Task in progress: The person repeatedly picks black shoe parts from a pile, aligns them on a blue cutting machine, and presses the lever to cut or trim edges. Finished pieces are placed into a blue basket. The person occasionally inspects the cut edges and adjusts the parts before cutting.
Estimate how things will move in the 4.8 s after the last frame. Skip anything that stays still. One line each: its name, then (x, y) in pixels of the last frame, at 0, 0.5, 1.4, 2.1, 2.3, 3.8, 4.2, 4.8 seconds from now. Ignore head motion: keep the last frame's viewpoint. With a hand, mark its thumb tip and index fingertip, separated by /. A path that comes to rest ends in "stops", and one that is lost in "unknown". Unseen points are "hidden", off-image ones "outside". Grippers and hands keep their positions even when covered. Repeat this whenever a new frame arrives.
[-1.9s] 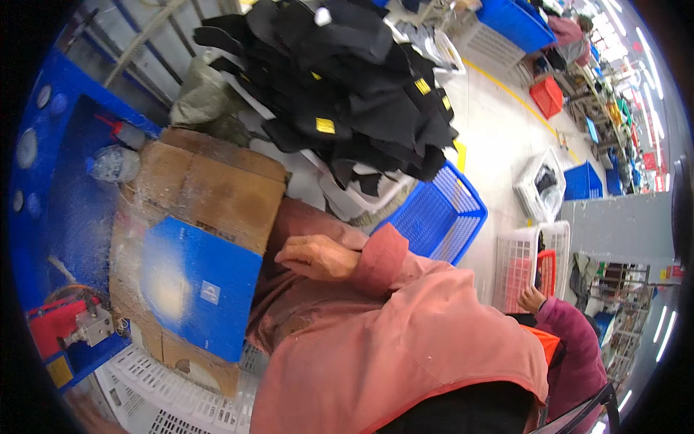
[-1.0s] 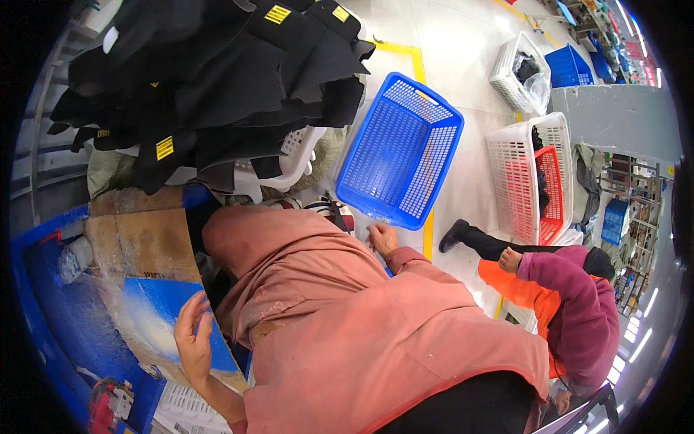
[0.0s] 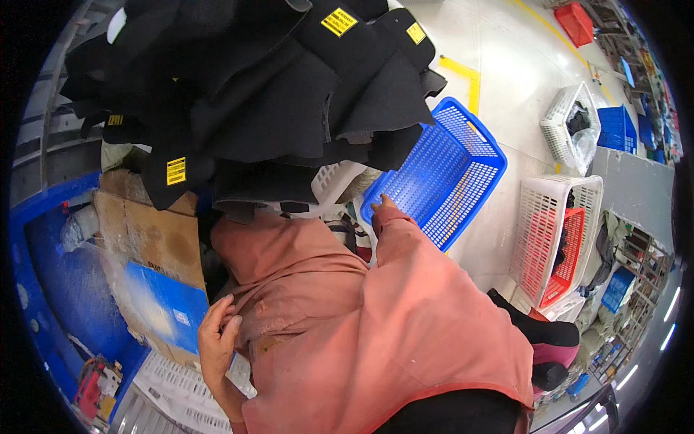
blue plastic basket: (440, 176) (437, 176) (431, 177) (204, 424) stops
left hand: (236, 320)/(230, 299) (249, 309)/(245, 288) (253, 301)/(252, 280) (246, 315)/(236, 294) (245, 314)/(235, 295) (194, 407)/(177, 399) outside unknown

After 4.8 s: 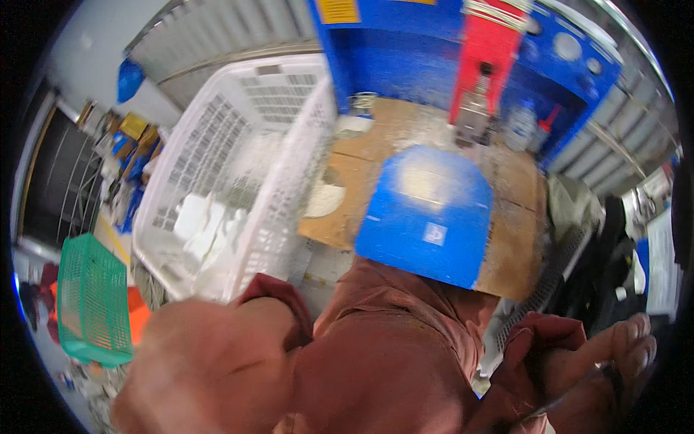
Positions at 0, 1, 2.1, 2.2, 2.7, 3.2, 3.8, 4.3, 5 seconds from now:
black-framed eyeglasses: (580, 393) (398, 251) outside outside hidden hidden hidden hidden hidden
black shoe upper with white pad: (618, 301) (618, 301) (618, 301) (618, 301) (618, 301) (618, 301) (617, 316) (482, 283) (462, 244)

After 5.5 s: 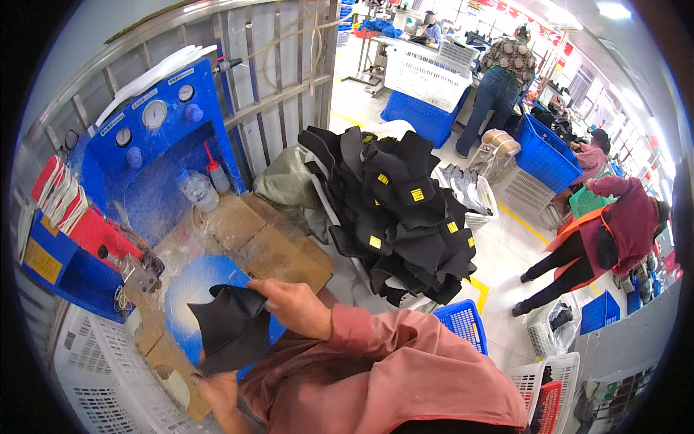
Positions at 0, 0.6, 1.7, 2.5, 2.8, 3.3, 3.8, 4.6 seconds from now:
black shoe upper with white pad: (232, 325) (209, 338) (179, 319) (185, 315) (190, 307) (195, 296) (192, 295) (186, 277)
left hand: (192, 373)/(203, 345) (180, 350)/(176, 343) (154, 346)/(153, 338) (173, 357)/(163, 340) (178, 348)/(167, 330) (184, 342)/(179, 324) (185, 350)/(186, 333) (175, 323)/(177, 310)
right hand: (266, 304)/(253, 287) (242, 304)/(236, 304) (200, 272)/(200, 277) (196, 264)/(197, 266) (207, 253)/(210, 254) (214, 247)/(216, 248) (210, 251)/(208, 247) (212, 225)/(206, 219)

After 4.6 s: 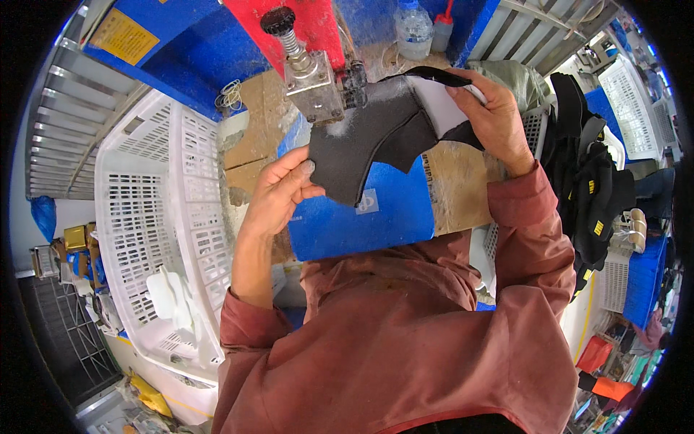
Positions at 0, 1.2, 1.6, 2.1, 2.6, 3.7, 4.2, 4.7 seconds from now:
black shoe upper with white pad: (382, 130) (390, 105) (344, 156) (332, 161) (329, 168) (319, 130) (349, 117) (378, 105)
left hand: (306, 166)/(317, 148) (286, 136)/(293, 118) (280, 210)/(285, 186) (267, 205)/(257, 185) (236, 188)/(237, 175) (231, 118)/(235, 106) (258, 82)/(264, 72) (278, 68)/(281, 62)
right hand: (451, 90)/(442, 76) (450, 69)/(444, 68) (402, 119)/(396, 118) (391, 132)/(389, 128) (388, 129)/(380, 128) (382, 97)/(372, 92) (416, 92)/(406, 87) (433, 91)/(425, 84)

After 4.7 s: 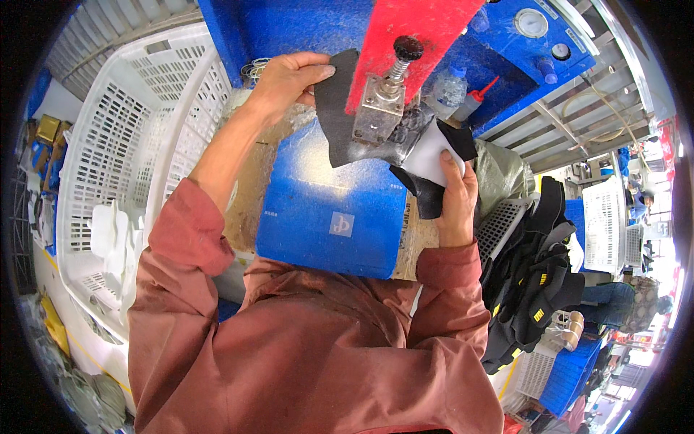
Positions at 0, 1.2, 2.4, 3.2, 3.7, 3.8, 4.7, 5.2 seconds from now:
black shoe upper with white pad: (385, 143) (404, 188) (528, 375) (426, 397) stops
black shoe upper with white pad: hidden hidden outside outside outside outside (523, 417) (405, 314)
left hand: (330, 69)/(332, 65) (343, 135)/(356, 129) (395, 274)/(418, 259) (414, 286)/(428, 279) (412, 286)/(426, 281) (412, 287)/(425, 282) (441, 307)/(446, 308) (299, 231)/(317, 221)
right hand: (448, 154)/(442, 145) (455, 211)/(451, 207) (516, 414)/(524, 409) (455, 407)/(457, 406) outside outside (455, 390)/(466, 388) (404, 322)/(399, 307)

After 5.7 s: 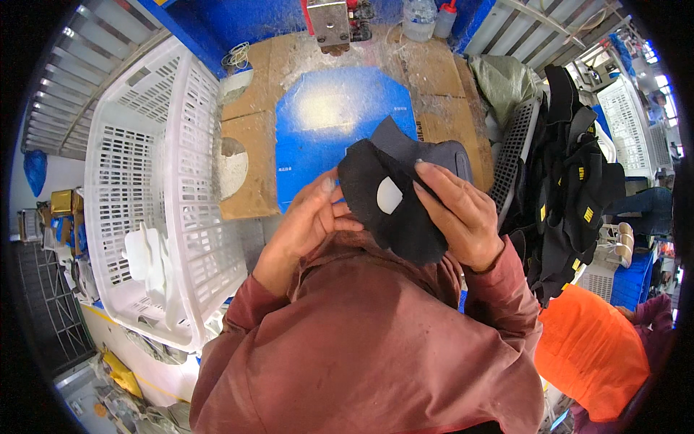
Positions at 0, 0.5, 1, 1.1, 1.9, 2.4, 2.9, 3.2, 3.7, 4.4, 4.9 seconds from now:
black shoe upper with white pad: (399, 190) (403, 222) (409, 194) (413, 192) (449, 206) (429, 199) (484, 207) (464, 184) (479, 189) (477, 163) (438, 160)
left hand: (314, 173)/(351, 169) (329, 183)/(369, 183) (334, 176)/(339, 157) (339, 174)/(345, 159) (380, 181)/(389, 171) (341, 157)/(345, 137) (388, 201)/(392, 184) (370, 147)/(372, 139) (385, 199)/(392, 186) (385, 174)/(390, 162) (360, 150)/(362, 143)
right hand: (433, 211)/(421, 188) (443, 202)/(446, 177) (446, 204)/(451, 174) (462, 203)/(459, 176) (419, 208)/(438, 169) (461, 194)/(460, 175) (483, 183)/(485, 180) (487, 184)/(486, 174) (481, 179)/(491, 165) (450, 216)/(456, 197) (449, 202)/(453, 183)

